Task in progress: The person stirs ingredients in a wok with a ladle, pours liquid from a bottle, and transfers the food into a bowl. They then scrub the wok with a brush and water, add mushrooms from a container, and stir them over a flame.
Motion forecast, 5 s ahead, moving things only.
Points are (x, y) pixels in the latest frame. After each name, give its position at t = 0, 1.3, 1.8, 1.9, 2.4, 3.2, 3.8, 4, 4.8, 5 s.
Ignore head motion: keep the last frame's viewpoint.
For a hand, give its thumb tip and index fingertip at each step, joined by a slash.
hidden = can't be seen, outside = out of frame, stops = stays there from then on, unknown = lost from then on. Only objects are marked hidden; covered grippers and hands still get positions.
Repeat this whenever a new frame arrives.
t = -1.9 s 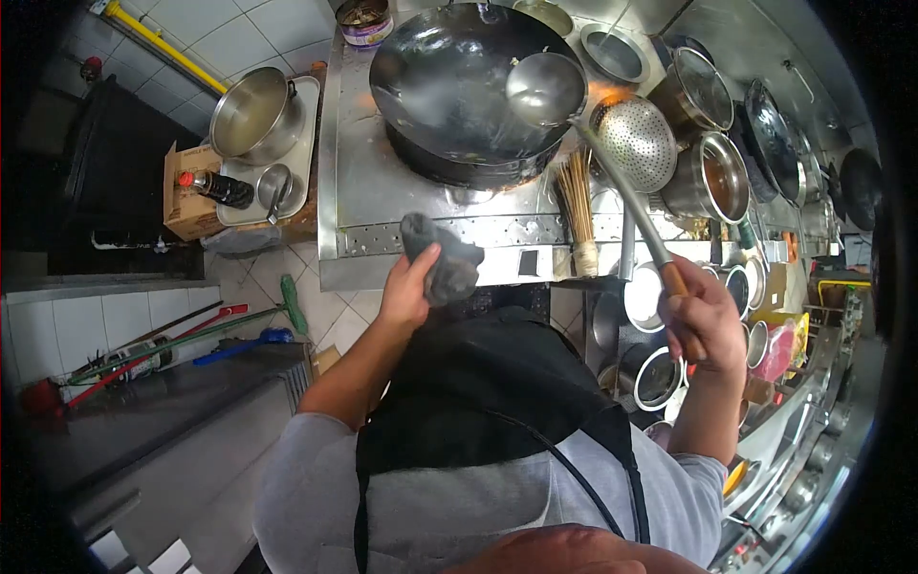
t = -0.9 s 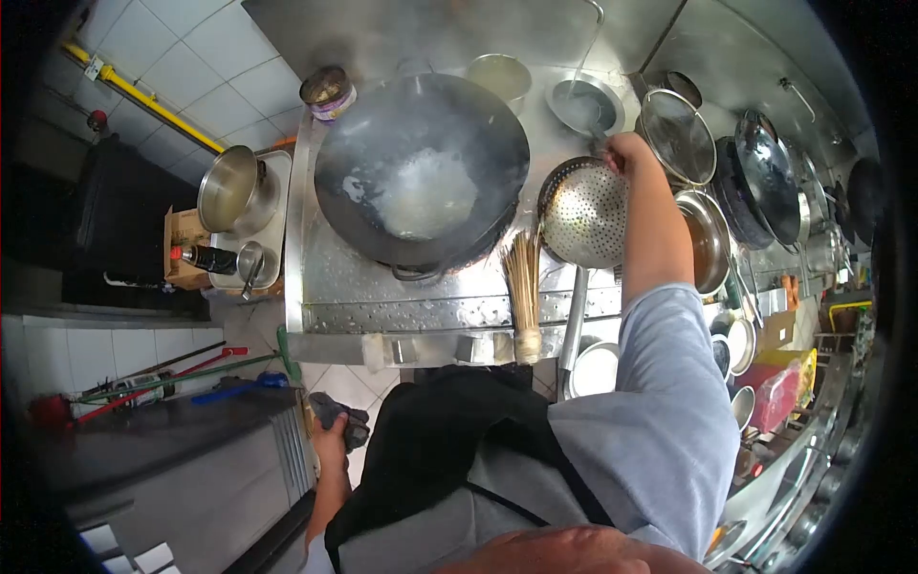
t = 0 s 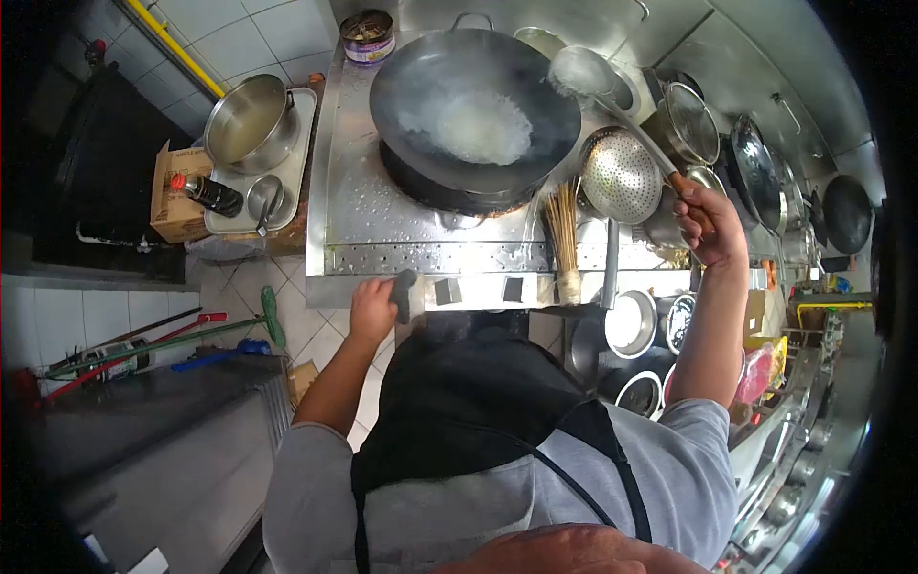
steel ladle with wooden handle: (625, 123) (425, 133) (427, 122) (432, 124) (441, 141) (439, 126) (446, 123) (448, 95) (388, 132) (387, 135)
dark grey cloth: (403, 294) (383, 295) stops
bamboo wok brush: (562, 244) (512, 92) (519, 115) (540, 96) (480, 116) (510, 105) (546, 10) (535, 89) (545, 65) outside
left hand: (390, 304)/(392, 279) (357, 173)/(356, 159) (362, 168)/(357, 158) (358, 180)/(357, 159) (376, 191)/(372, 178) (366, 183)/(367, 160) (391, 191)/(380, 204) (427, 188)/(417, 202) (344, 248)/(325, 258) (322, 255)/(303, 265)
right hand: (689, 188)/(675, 179) (547, 177)/(547, 120) (560, 140)/(539, 105) (581, 125)/(562, 85) (532, 105)/(528, 101) (553, 108)/(547, 103) (586, 67)/(578, 29) (577, 127)/(562, 91) (594, 91)/(569, 54) (610, 60)/(592, 15)

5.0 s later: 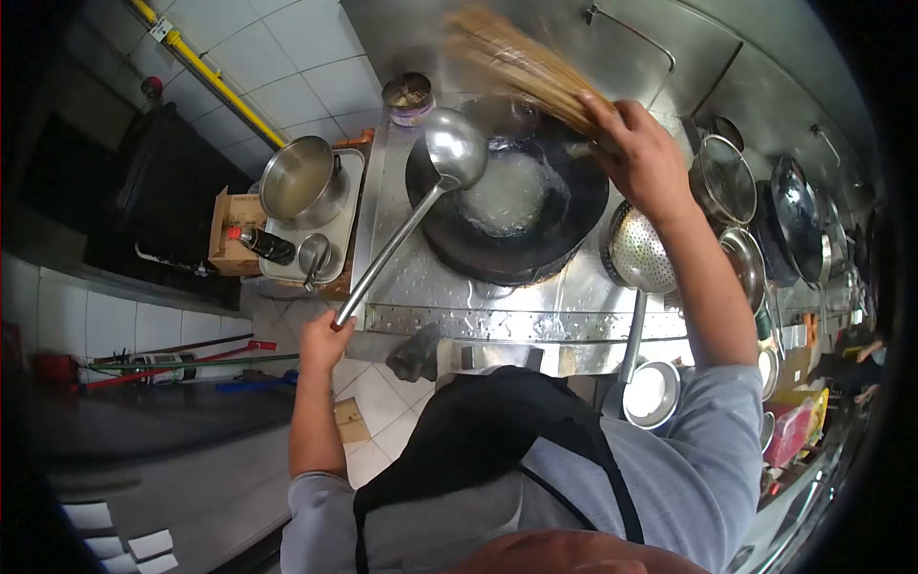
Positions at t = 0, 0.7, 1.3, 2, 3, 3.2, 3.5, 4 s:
steel ladle with wooden handle: (417, 214) (395, 189) (403, 203) (280, 192) (289, 181) (289, 178) (291, 181) (293, 188)
bamboo wok brush: (534, 72) (594, 62) (579, 110) (538, 197) (524, 222) (540, 146) (529, 222) (493, 235)
left hand: (355, 320)/(338, 326) (358, 334)/(349, 339) (388, 345)/(380, 353) (306, 254)/(306, 259) (304, 237)/(305, 238) (303, 235)/(303, 235) (296, 225)/(290, 228) (419, 358)/(400, 336)
right hand: (613, 144)/(590, 97) (631, 159)/(631, 101) (607, 193)/(612, 144) (564, 257)/(575, 221) (547, 235)/(557, 217) (554, 186)/(557, 173) (554, 243)/(562, 228) (535, 250)/(518, 225)

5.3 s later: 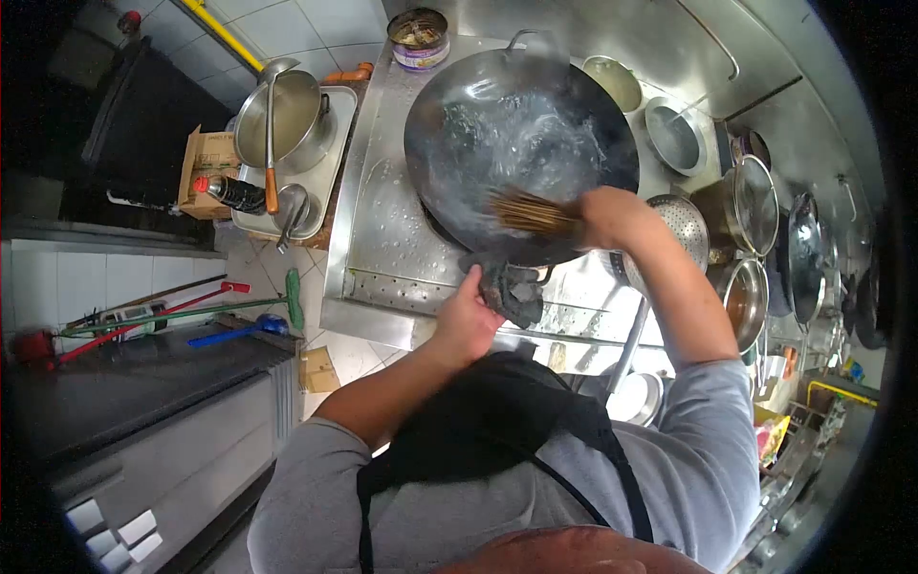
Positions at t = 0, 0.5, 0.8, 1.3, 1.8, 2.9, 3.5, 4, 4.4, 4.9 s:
dark grey cloth: (511, 290) (520, 305) (500, 296) (498, 294) (502, 290) (488, 275) (446, 332) (453, 338) (538, 272) (422, 322)
bamboo wok brush: (539, 214) (514, 211) (597, 154) (473, 155) (499, 149) (577, 316) (659, 319) (601, 181) (639, 213) (753, 121)
black wok: (521, 155) (517, 159) (512, 160) (511, 158) (519, 158) (521, 157) (500, 216) (536, 242) (617, 248) (512, 205)
left hand: (475, 264)/(502, 263) (511, 271)/(522, 277) (488, 266)/(502, 268) (482, 258)/(502, 263) (497, 264)/(507, 269) (489, 247)/(487, 251) (441, 314)/(438, 323) (462, 333)/(443, 339) (561, 357)/(512, 331) (427, 293)/(433, 293)
right hand: (583, 229)/(577, 214) (562, 241)/(564, 222) (621, 198)/(624, 188) (514, 194)/(513, 179) (534, 185)/(543, 175) (555, 367)/(575, 351) (626, 378)/(648, 354) (609, 238)/(625, 211) (624, 268)/(647, 238) (711, 147)/(764, 131)

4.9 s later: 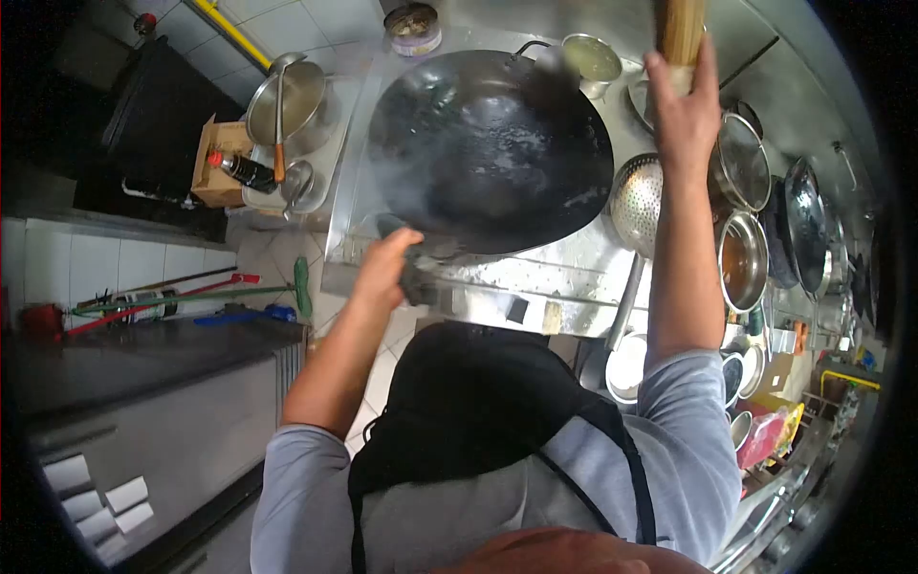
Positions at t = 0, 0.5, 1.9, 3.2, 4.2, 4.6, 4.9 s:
dark grey cloth: (412, 267) (477, 233) (483, 244) (400, 300) stops
bamboo wok brush: (683, 32) (521, 31) (582, 48) (653, 91) (580, 273) stops
black wok: (491, 152) (498, 120) (495, 121) (510, 123) stops
left hand: (414, 233)/(421, 236) (472, 203)/(475, 214) (472, 213)/(487, 216) (396, 306)/(390, 292) (383, 305)/(373, 275) (293, 254)/(295, 251) (352, 378)/(356, 370)
right hand: (645, 57)/(700, 42) (521, 81)/(541, 61) (568, 98)/(583, 67) (612, 153)/(661, 128) (512, 383)/(524, 365) (509, 444)/(515, 436) (528, 393)/(526, 395)

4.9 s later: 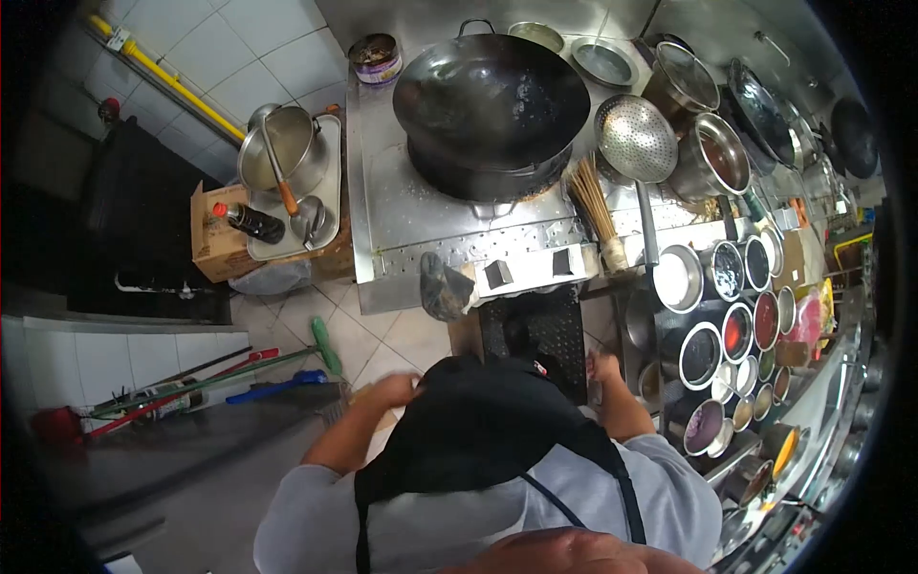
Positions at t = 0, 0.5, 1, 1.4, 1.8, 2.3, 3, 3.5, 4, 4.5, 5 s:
left hand: (422, 389)/(422, 382) (382, 428)/(372, 428) (418, 394)/(403, 390) (416, 404)/(403, 400) (427, 374)/(417, 367) (491, 371)/(499, 376) (538, 470)/(555, 463) (537, 513)/(553, 506) (537, 509)/(550, 501) (551, 511)/(563, 506) (551, 504)/(562, 496)
right hand: (589, 354)/(588, 358) (602, 269)/(594, 265) (600, 272)/(591, 268) (596, 268)/(589, 260) (589, 289)/(581, 289) (525, 441)/(513, 446) outside outside outside outside outside

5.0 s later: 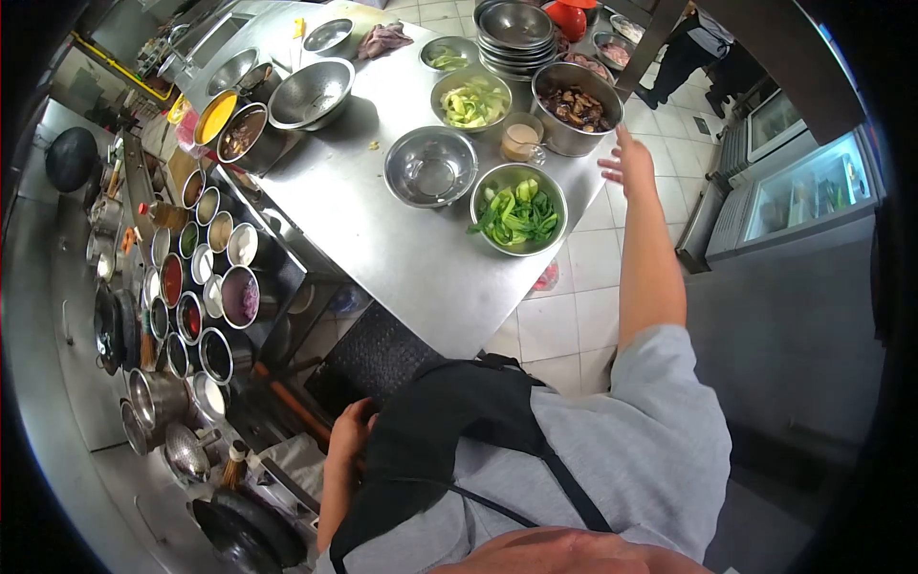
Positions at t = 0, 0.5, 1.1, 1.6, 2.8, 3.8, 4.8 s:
deep steel pot: (577, 109) (612, 137) (574, 203) (400, 285) (273, 437) (212, 542) (199, 540)
brown sliced mushrooms: (575, 108) (608, 143) (555, 203) (389, 293) (282, 433) (210, 544) (252, 551)
left hand: (376, 414)/(369, 399) (378, 421)/(375, 408) (381, 328)/(382, 279) (317, 349)/(310, 278) (273, 477)/(271, 470) (457, 506)/(460, 503) (427, 447)/(425, 446)
right hand: (614, 132)/(612, 144) (649, 161)/(645, 169) (647, 171)/(642, 181) (472, 231)/(463, 237) (263, 410)/(258, 386) (196, 552)/(198, 554) (212, 560)/(212, 559)

